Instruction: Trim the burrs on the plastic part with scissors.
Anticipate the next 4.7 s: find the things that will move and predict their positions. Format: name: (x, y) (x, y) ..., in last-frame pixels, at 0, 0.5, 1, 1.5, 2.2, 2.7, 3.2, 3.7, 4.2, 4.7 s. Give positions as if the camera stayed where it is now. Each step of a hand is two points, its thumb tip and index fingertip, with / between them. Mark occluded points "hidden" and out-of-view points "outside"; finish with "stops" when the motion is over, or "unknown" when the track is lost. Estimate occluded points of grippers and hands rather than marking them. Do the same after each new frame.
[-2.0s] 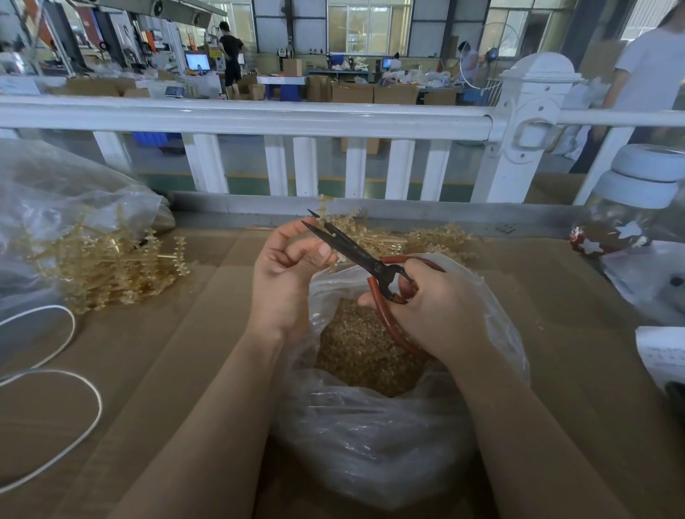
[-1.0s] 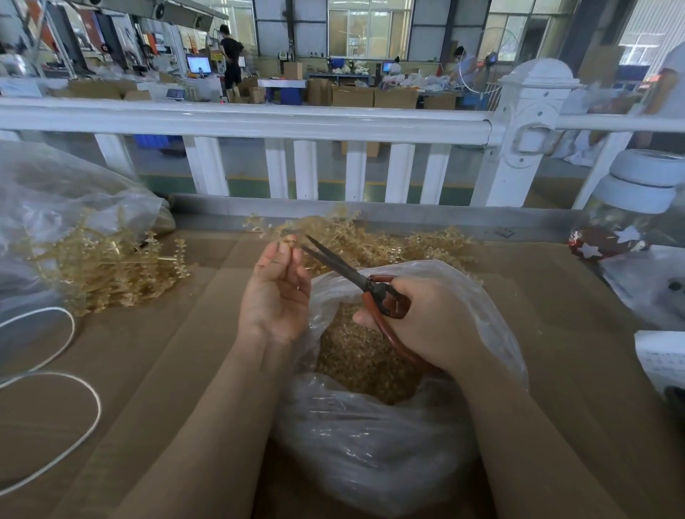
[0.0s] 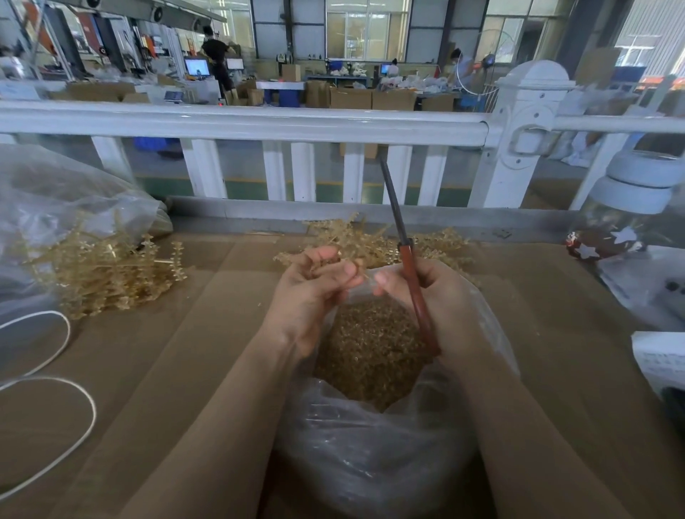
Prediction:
red-handled scissors: (406, 246) (387, 257) (384, 260) (375, 275) (376, 274) (377, 274) (377, 275) (378, 275) (374, 277) (374, 280)
translucent gold plastic sprig: (359, 264) (376, 265) (368, 242) (349, 256) (352, 256) (351, 254) (351, 256) (351, 256) (346, 261) (340, 261)
left hand: (354, 271)/(336, 250) (375, 277)/(370, 273) (347, 260)/(347, 261) (332, 263)/(341, 257) (341, 269)/(348, 267) (343, 264)/(346, 265) (335, 270)/(344, 269) (338, 267)/(349, 266) (332, 268)/(334, 253) (328, 271)/(322, 247)
right hand: (376, 271)/(377, 281) (368, 284)/(376, 269) (354, 289)/(380, 277) (350, 303)/(382, 280) (352, 295)/(392, 289) (354, 298)/(390, 291) (355, 293)/(389, 290) (355, 295)/(387, 288) (353, 300)/(387, 290) (351, 306)/(388, 290)

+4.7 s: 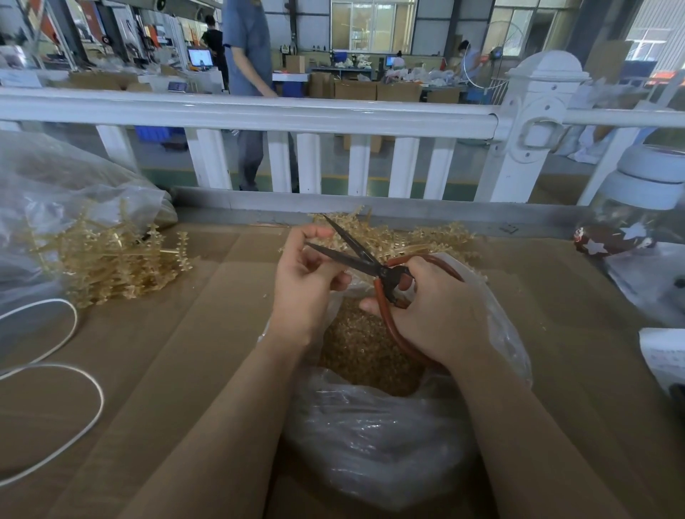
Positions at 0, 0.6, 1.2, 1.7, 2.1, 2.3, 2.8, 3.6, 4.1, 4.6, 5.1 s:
red-handled scissors: (383, 272) (382, 272) (382, 271) (381, 270) (383, 270) (383, 269) (385, 266) (384, 266) (382, 268) (382, 264) (421, 238)
translucent gold plastic sprig: (349, 253) (348, 253) (353, 250) (352, 244) (354, 245) (354, 245) (358, 248) (356, 248) (354, 249) (348, 245) (363, 264)
left hand: (336, 262)/(331, 237) (329, 249)/(336, 251) (337, 255)/(344, 251) (336, 251)/(340, 248) (343, 255)/(351, 247) (347, 256)/(351, 246) (348, 254)/(357, 246) (346, 254)/(358, 246) (344, 249)/(357, 243) (325, 241)/(336, 245) (330, 244)/(338, 250)
right hand: (360, 298)/(397, 283) (359, 293)/(393, 281) (360, 293)/(394, 280) (357, 292)/(388, 281) (359, 292)/(392, 282) (359, 292)/(390, 278) (360, 289)/(392, 278) (360, 290)/(388, 279) (359, 288)/(392, 287) (359, 289)/(382, 283) (388, 259)/(402, 264)

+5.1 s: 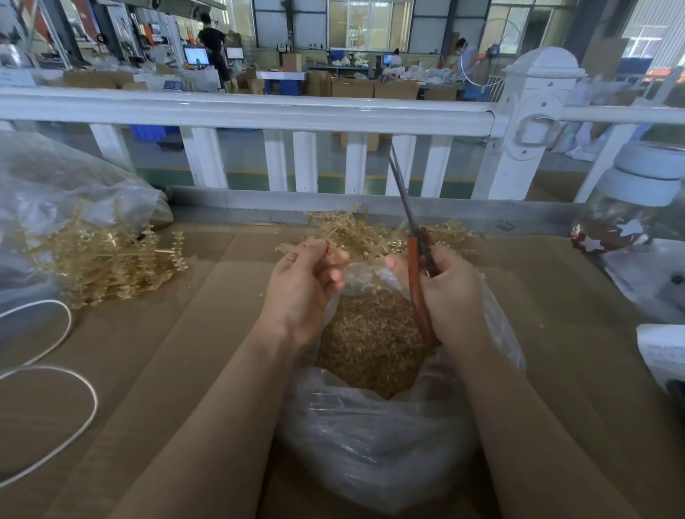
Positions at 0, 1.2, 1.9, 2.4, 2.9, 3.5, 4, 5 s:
red-handled scissors: (416, 235) (432, 227) (411, 235) (411, 236) (411, 235) (405, 240) (384, 257) (379, 268)
translucent gold plastic sprig: (359, 262) (379, 263) (352, 260) (336, 256) (334, 252) (311, 238) (291, 240) (288, 238)
left hand: (325, 242)/(334, 249) (365, 269)/(345, 261) (357, 250)/(361, 262) (375, 269)/(378, 272) (372, 272)/(370, 264) (353, 257)/(350, 243) (342, 249)/(335, 239) (342, 249)/(340, 245)
right hand: (383, 257)/(398, 262) (388, 255)/(404, 257) (371, 268)/(381, 273) (373, 270)/(387, 264) (373, 272)/(388, 267) (378, 260)/(393, 255) (359, 283)/(392, 276) (353, 291)/(388, 277)

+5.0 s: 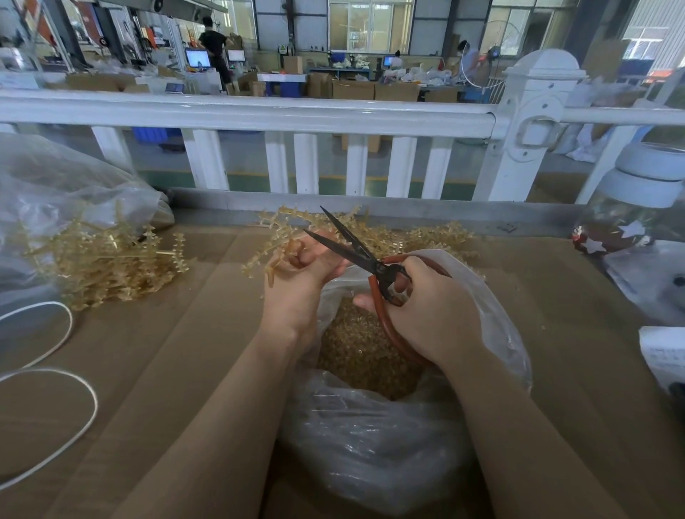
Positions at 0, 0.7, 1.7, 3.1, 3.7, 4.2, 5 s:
red-handled scissors: (380, 270) (380, 270) (380, 266) (396, 246) (414, 237) (418, 237) (387, 251)
translucent gold plastic sprig: (289, 240) (287, 239) (295, 241) (329, 257) (357, 246) (361, 251) (325, 259)
left hand: (343, 250)/(341, 246) (340, 251)/(344, 243) (343, 256)/(350, 250) (380, 274)/(379, 282) (311, 232)/(324, 216) (362, 261)/(351, 236) (352, 252)/(351, 253)
right hand: (354, 293)/(390, 279) (358, 291)/(388, 280) (359, 290)/(387, 282) (373, 269)/(378, 283) (390, 265)/(390, 275) (392, 262)/(388, 267) (361, 274)/(375, 282)

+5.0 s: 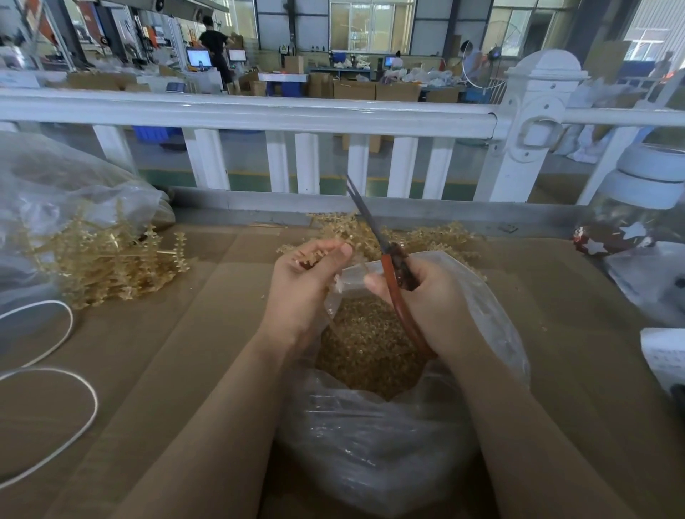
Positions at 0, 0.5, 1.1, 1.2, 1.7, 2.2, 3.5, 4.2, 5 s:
red-handled scissors: (389, 251) (381, 267) (379, 269) (379, 268) (381, 267) (381, 270) (381, 267) (380, 267) (400, 246)
translucent gold plastic sprig: (326, 259) (323, 257) (323, 256) (321, 257) (327, 259) (328, 262) (331, 264) (331, 265) (357, 290)
left hand: (353, 252)/(352, 253) (340, 242)/(354, 239) (338, 246)/(344, 255) (342, 249)/(351, 254) (340, 244)/(348, 250) (341, 252)/(357, 252) (347, 261)/(364, 259) (344, 260)/(363, 256) (378, 275)/(376, 266)
right hand: (362, 274)/(376, 282) (353, 292)/(382, 272) (355, 290)/(381, 276) (355, 290)/(383, 277) (356, 291)/(380, 275) (356, 296)/(383, 272) (377, 274)/(390, 278) (376, 273)/(386, 278) (374, 269)/(377, 278)

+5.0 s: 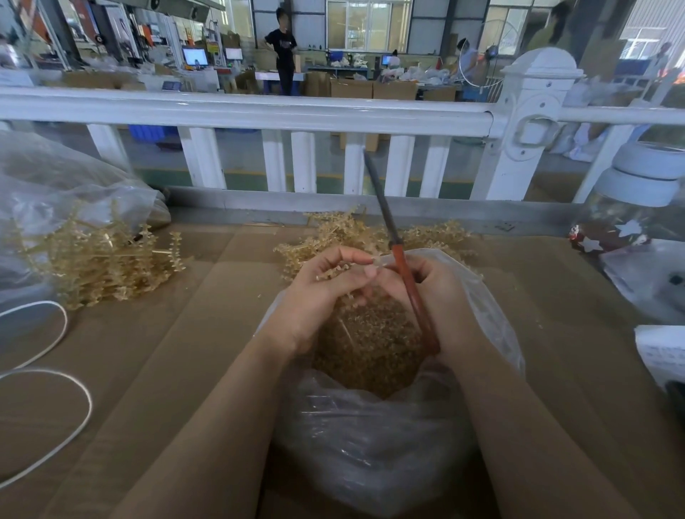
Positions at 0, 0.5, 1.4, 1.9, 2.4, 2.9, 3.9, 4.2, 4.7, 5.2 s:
red-handled scissors: (396, 244) (425, 231) (416, 233) (401, 241) (387, 248) (375, 269) stops
translucent gold plastic sprig: (353, 289) (369, 269) (362, 277) (350, 262) (318, 235) (301, 226) (317, 237) (316, 237) (317, 237) (322, 236)
left hand: (375, 274)/(373, 265) (365, 260)/(370, 270) (382, 295)/(383, 293) (366, 266)/(369, 269) (339, 249)/(343, 250) (326, 242)/(321, 246) (327, 256)/(339, 255) (329, 255)/(338, 248) (326, 255)/(335, 246) (329, 250)/(338, 248)
right hand: (370, 268)/(373, 277) (395, 254)/(395, 262) (383, 257)/(382, 265) (373, 269)/(375, 269) (363, 274)/(374, 266) (355, 290)/(376, 274) (352, 295)/(370, 275) (348, 298)/(366, 274) (348, 297)/(367, 270) (355, 294)/(373, 278)

